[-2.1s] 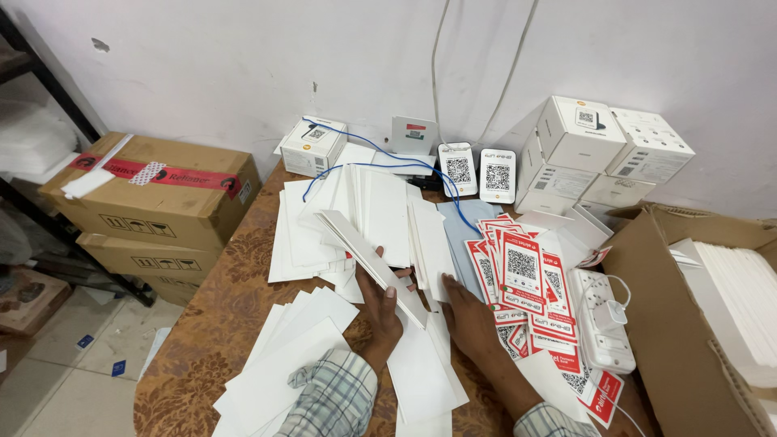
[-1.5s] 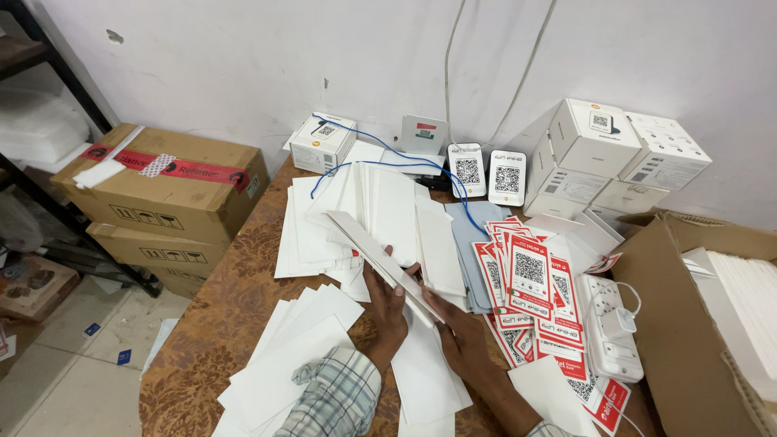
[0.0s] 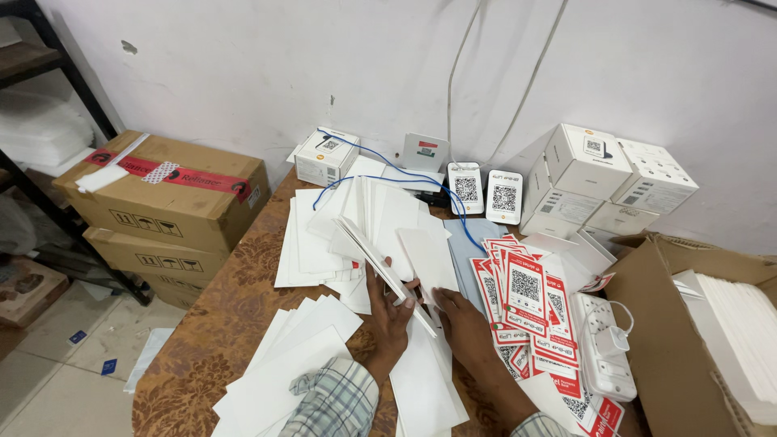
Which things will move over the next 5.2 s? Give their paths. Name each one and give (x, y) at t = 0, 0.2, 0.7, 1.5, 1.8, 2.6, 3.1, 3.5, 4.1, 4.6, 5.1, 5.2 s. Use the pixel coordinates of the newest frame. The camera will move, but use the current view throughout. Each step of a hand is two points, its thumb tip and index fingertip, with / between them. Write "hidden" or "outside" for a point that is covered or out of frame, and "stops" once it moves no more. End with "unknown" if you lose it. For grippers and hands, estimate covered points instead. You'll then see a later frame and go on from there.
red QR code cards: (427, 261) (431, 258) (514, 249) (475, 255) (475, 255) (487, 257) stops
right hand: (441, 313)/(435, 289) (454, 303)/(449, 283) (535, 284)/(540, 275) (482, 297)/(485, 265) (463, 295)/(469, 277) (448, 317)/(442, 294) (463, 312)/(465, 293) (454, 315)/(461, 293) (434, 324)/(432, 307) (444, 307)/(436, 299) (439, 319)/(449, 290) (446, 320)/(448, 292)

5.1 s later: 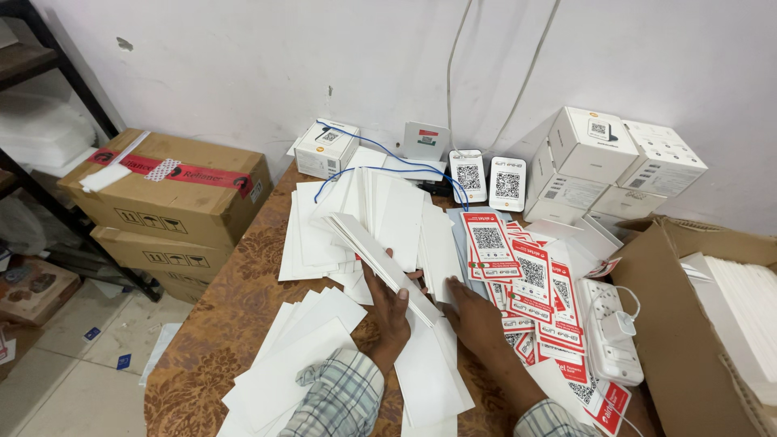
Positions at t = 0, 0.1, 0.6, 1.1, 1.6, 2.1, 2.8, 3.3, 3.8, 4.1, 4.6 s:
stack of white envelopes: (385, 265) (385, 266) (382, 266) (378, 266) (361, 259) (354, 253) (404, 265) (423, 271) (430, 271) (424, 271) (398, 272)
left hand: (404, 289)/(368, 253) (405, 290)/(367, 254) (404, 289)/(366, 253) (397, 288)/(364, 252) (384, 284)/(346, 248) (371, 274)/(336, 240) (404, 275)/(385, 241) (425, 290)/(420, 254) (436, 292)/(441, 270) (432, 291)/(435, 272) (410, 293)/(412, 274)
right hand: (443, 308)/(452, 279) (450, 308)/(451, 281) (481, 295)/(481, 268) (435, 321)/(421, 290) (429, 287)/(426, 267) (427, 274)/(424, 251) (458, 320)/(454, 298) (444, 353)/(447, 315) (456, 357)/(454, 319) (451, 356)/(448, 319) (439, 311)/(451, 275)

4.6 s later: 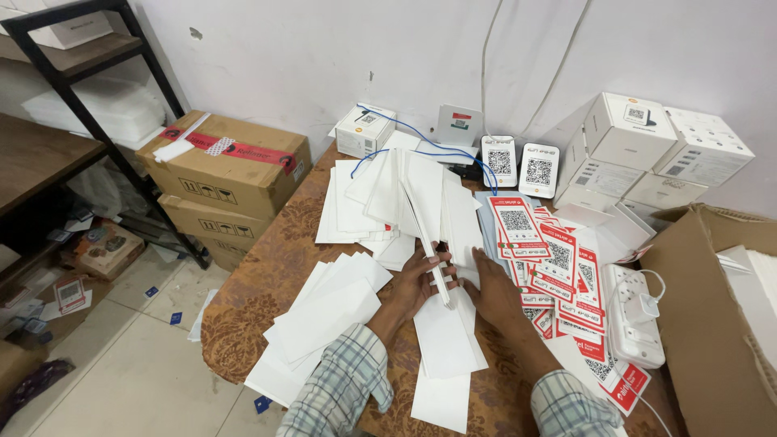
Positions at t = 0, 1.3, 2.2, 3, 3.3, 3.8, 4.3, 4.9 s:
white envelope: hidden hidden (464, 223) (489, 223) hidden hidden hidden hidden
white envelope: hidden hidden hidden hidden hidden hidden (466, 230) (446, 235)
right hand: (463, 281)/(478, 248) (461, 320)/(456, 286) (467, 276)/(474, 253) (511, 268)/(510, 272) (460, 304)/(458, 278) (471, 279)/(474, 259) (478, 292)/(474, 260) (476, 300)/(476, 268)

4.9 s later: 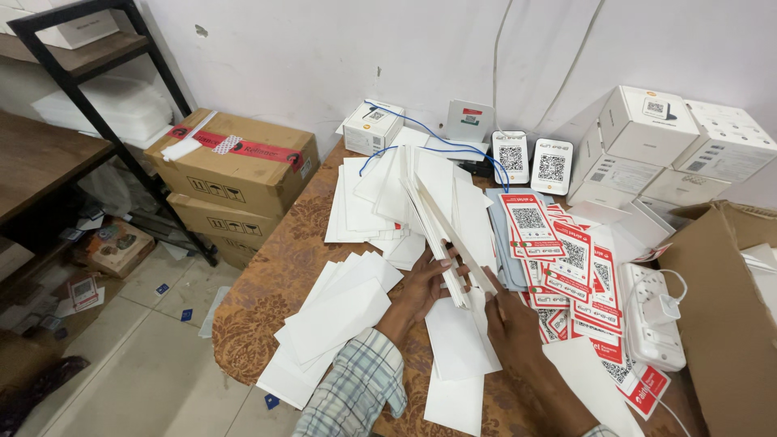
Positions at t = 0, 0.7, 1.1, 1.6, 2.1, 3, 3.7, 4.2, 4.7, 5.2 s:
left hand: (449, 262)/(445, 239) (451, 267)/(459, 251) (452, 269)/(454, 249) (444, 265)/(439, 245) (448, 267)/(442, 245) stops
right hand: (488, 302)/(487, 270) (464, 323)/(464, 287) (460, 324)/(461, 287) (474, 279)/(485, 248) (496, 271)/(500, 248) (469, 318)/(465, 289) (481, 279)/(482, 254) (493, 289)/(496, 263) (472, 320)/(464, 283) (481, 289)/(485, 259)

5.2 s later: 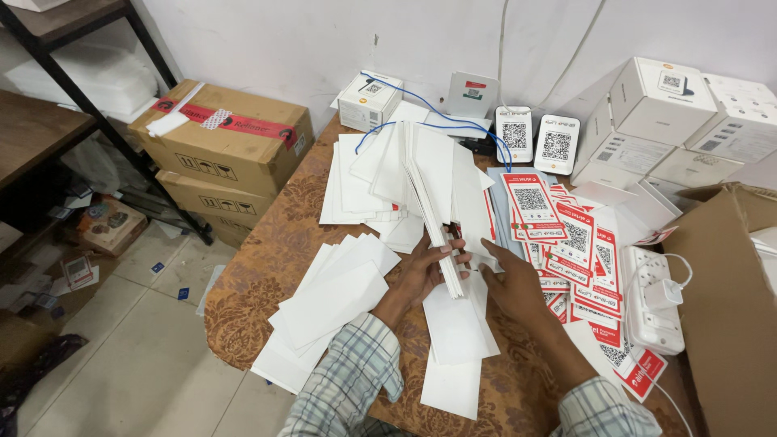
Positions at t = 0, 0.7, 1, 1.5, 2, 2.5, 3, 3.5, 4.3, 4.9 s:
stack of white envelopes: (435, 228) (437, 231) (445, 231) (468, 235) (496, 233) (619, 260) outside outside outside outside
left hand: (448, 248)/(446, 227) (448, 250)/(451, 232) (451, 250)/(455, 231) (476, 264)/(478, 239) (513, 261)/(503, 236) (619, 308)/(612, 266) outside outside outside (712, 363)/(716, 342)
right hand: (482, 270)/(486, 239) (511, 262)/(518, 236) (479, 309)/(475, 276) (480, 323)/(486, 280) (512, 340)/(524, 281) (675, 335)/(685, 292) outside outside outside outside

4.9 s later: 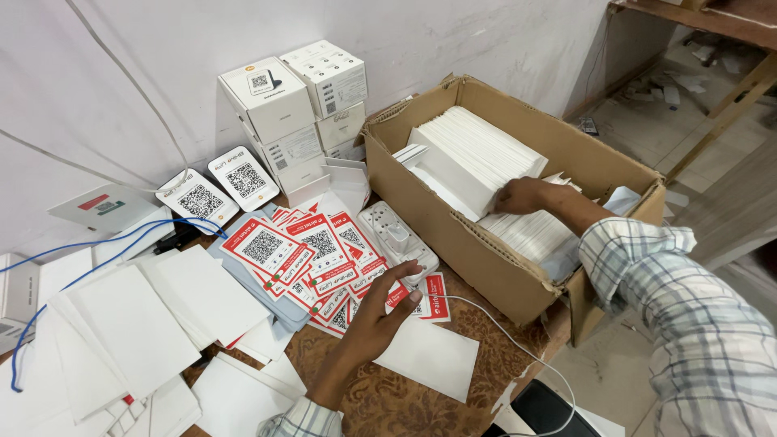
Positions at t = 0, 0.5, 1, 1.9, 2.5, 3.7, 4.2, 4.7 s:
stack of white envelopes: (522, 200) (562, 200) hidden hidden hidden hidden hidden hidden
white envelope: hidden hidden (217, 264) (161, 317) outside (107, 433) stops
white envelope: hidden hidden hidden hidden (106, 345) (122, 348) outside (94, 435)
left hand: (417, 294)/(416, 267) (412, 297)/(410, 267) (225, 299)/(203, 286) (131, 410)/(105, 401) (75, 435)/outside outside/(73, 419) outside/(99, 389) outside/(83, 405)
right hand: (495, 209)/(501, 202) (532, 219)/(541, 213) unknown

